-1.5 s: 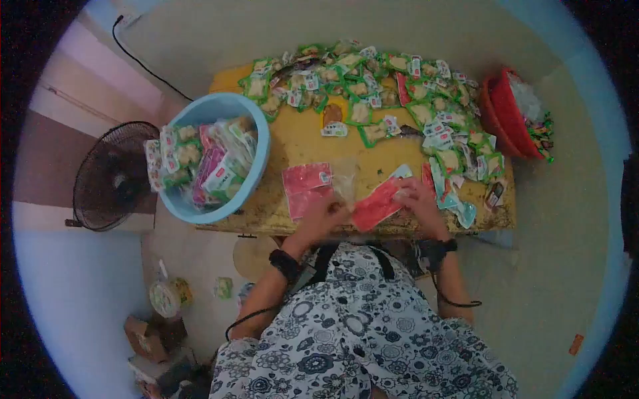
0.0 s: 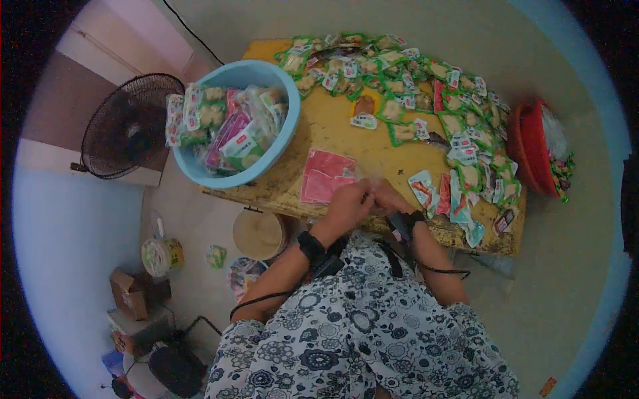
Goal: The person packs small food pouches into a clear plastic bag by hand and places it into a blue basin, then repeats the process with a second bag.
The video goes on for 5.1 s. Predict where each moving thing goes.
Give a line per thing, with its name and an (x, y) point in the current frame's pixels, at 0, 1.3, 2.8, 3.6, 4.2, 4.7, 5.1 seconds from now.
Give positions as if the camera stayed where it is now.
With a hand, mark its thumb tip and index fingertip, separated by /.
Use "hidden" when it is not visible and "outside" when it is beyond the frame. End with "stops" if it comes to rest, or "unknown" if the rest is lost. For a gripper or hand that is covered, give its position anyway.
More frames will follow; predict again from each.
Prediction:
left hand: (373, 196)/(368, 191) (324, 212)/(327, 178) (336, 173)/(333, 153) (340, 190)/(340, 172) (335, 198)/(332, 178) (340, 192)/(330, 173) (331, 181)/(320, 165)
right hand: (363, 191)/(362, 196) (379, 189)/(380, 191) (384, 168)/(398, 140) (359, 194)/(379, 154) (356, 204)/(362, 180) (370, 183)/(382, 166) (371, 190)/(378, 176)

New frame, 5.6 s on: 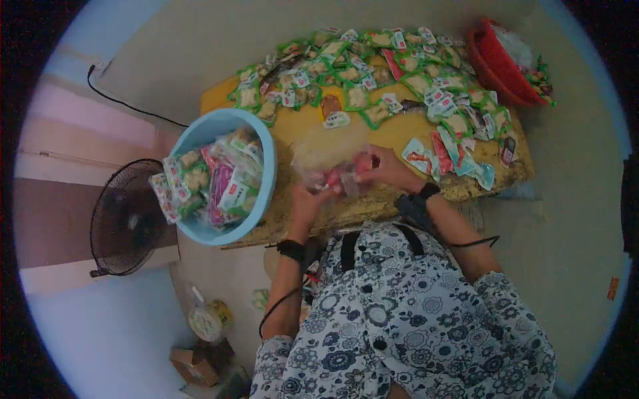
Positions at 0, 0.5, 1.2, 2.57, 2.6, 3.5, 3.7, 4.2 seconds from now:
clear plastic bag of red pouches: (337, 171) (337, 173) (345, 181) stops
left hand: (338, 190)/(327, 176) (338, 191)/(331, 175) (321, 177)/(325, 171) (326, 190)/(322, 163) (325, 190)/(322, 165) (307, 186)/(304, 176) (305, 188)/(302, 185) (306, 186)/(307, 186)
right hand: (360, 180)/(355, 159) (361, 182)/(359, 167) (373, 158)/(367, 153) (382, 170)/(382, 160) (382, 170)/(382, 159) (383, 159)/(384, 153) (382, 162)/(384, 156) (372, 169)/(373, 162)

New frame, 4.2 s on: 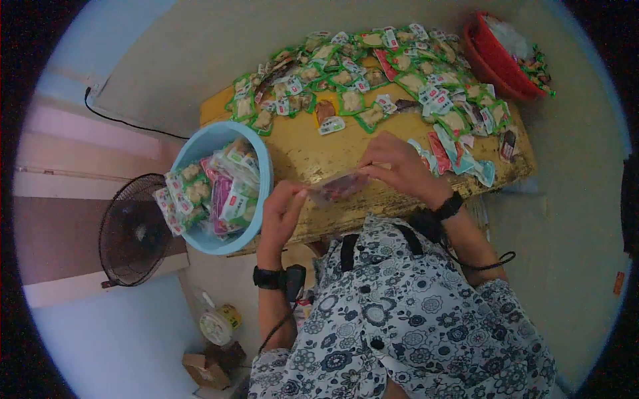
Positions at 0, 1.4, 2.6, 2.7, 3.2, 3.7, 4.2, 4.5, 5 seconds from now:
clear plastic bag of red pouches: (337, 187) (336, 183) (329, 182) (336, 178) (339, 171) (343, 173) (345, 176) stops
left hand: (304, 194)/(305, 193) (296, 186)/(296, 182) (313, 184)/(311, 178) (313, 184)/(311, 179) (307, 176)/(310, 172) (308, 170)/(309, 168) (313, 173)/(315, 177) (316, 179)/(317, 178) (319, 172)/(310, 147)
right hand: (367, 173)/(368, 166) (372, 168)/(375, 163) (342, 178)/(340, 168) (358, 167)/(359, 159) (376, 153)/(375, 152) (372, 148)/(372, 148) (368, 151)/(373, 155) (369, 161)/(375, 163) (368, 164)/(372, 166)

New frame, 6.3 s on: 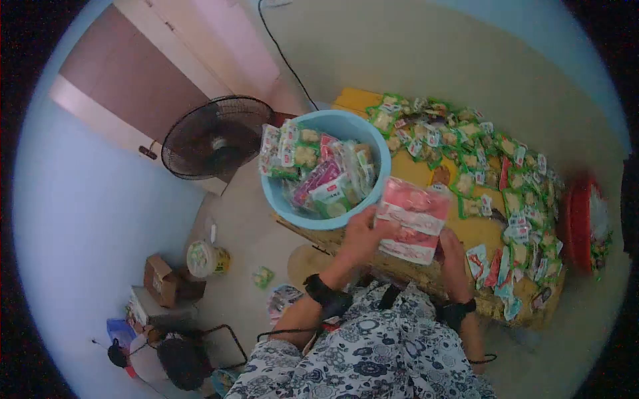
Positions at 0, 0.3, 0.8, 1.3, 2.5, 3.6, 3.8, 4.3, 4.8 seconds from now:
clear plastic bag of red pouches: (411, 219) (327, 153) (309, 145) (312, 143) stops
left hand: (396, 223)/(395, 213) (315, 153)/(309, 149) (302, 133)/(294, 133) (304, 136)/(294, 126) (403, 211)/(406, 202) (412, 249)/(416, 244) (418, 260)/(421, 253) (418, 294)/(427, 287) (408, 291)/(407, 288)
right hand: (443, 236)/(437, 228) (445, 242)/(437, 239) (448, 254)/(444, 251) (466, 280)/(463, 279) (426, 303)/(428, 300) (427, 304)/(431, 302) (433, 310)/(437, 308) (450, 296)/(454, 293) (433, 310)/(435, 305)

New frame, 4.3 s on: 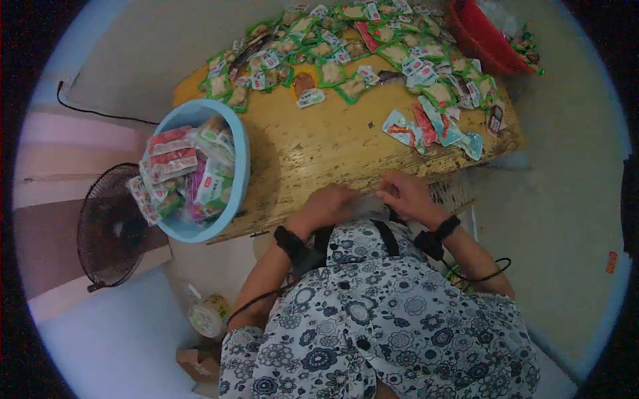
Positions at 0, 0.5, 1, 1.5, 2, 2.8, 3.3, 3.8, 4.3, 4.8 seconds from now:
clear plastic bag: (364, 206) (359, 209) (350, 181) (333, 191) (287, 182) (286, 180) (292, 163) (298, 158) (291, 161) (289, 170)
left hand: (352, 213)/(356, 199) (340, 218)/(339, 214) (310, 169)/(317, 179) (319, 177)/(312, 160) (271, 183)/(269, 185) (302, 172)/(297, 177) (311, 161)/(314, 162) (306, 164)/(309, 163) stops
right hand: (385, 194)/(387, 187) (382, 216)/(379, 209) (373, 148)/(370, 150) (326, 155)/(332, 148) (307, 169)/(310, 162) (312, 156)/(313, 158) (317, 167)/(318, 162) (325, 160)/(323, 162) (316, 158)/(322, 152) (319, 141)/(320, 135)

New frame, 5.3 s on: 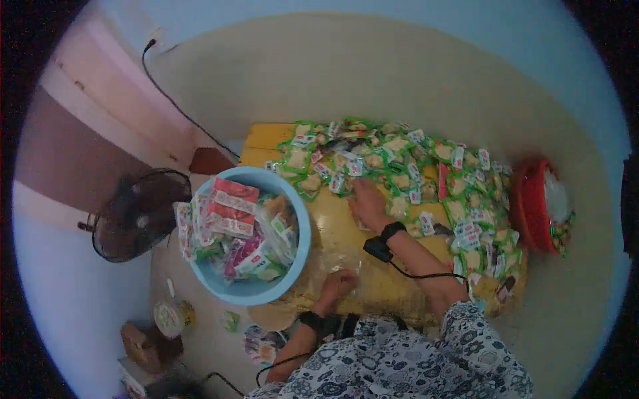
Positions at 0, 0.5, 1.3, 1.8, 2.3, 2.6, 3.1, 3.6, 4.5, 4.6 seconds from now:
clear plastic bag: (335, 269) (338, 274) (348, 282) (358, 296) (361, 310) (347, 303) (353, 292) (348, 293) (352, 299) (354, 300)
green food pouch: (345, 186) (351, 186) (389, 272) (378, 273) (351, 298) (329, 294) (340, 285) (338, 286) (346, 289) (346, 289)
green food pouch: (416, 226) (416, 226) (416, 226) (416, 226) (416, 226) (416, 226) (416, 226) (423, 234) (402, 308) (398, 307)
left hand: (357, 281)/(354, 281) (362, 286)/(362, 284) (367, 288)/(367, 288) (379, 296)/(379, 297) (384, 304)/(382, 301) (376, 298)/(375, 298) (371, 284)/(371, 283) (366, 286)/(366, 285) (380, 303)/(374, 301) (385, 302)/(379, 300)
right hand: (351, 201)/(355, 185) (347, 190)/(353, 181) (400, 283)/(400, 274) (391, 291)/(389, 282) (376, 312)/(372, 310) (365, 298)/(361, 291) (383, 292)/(378, 285) (433, 234)/(445, 224) (421, 301)/(426, 299) (413, 303)/(418, 304)

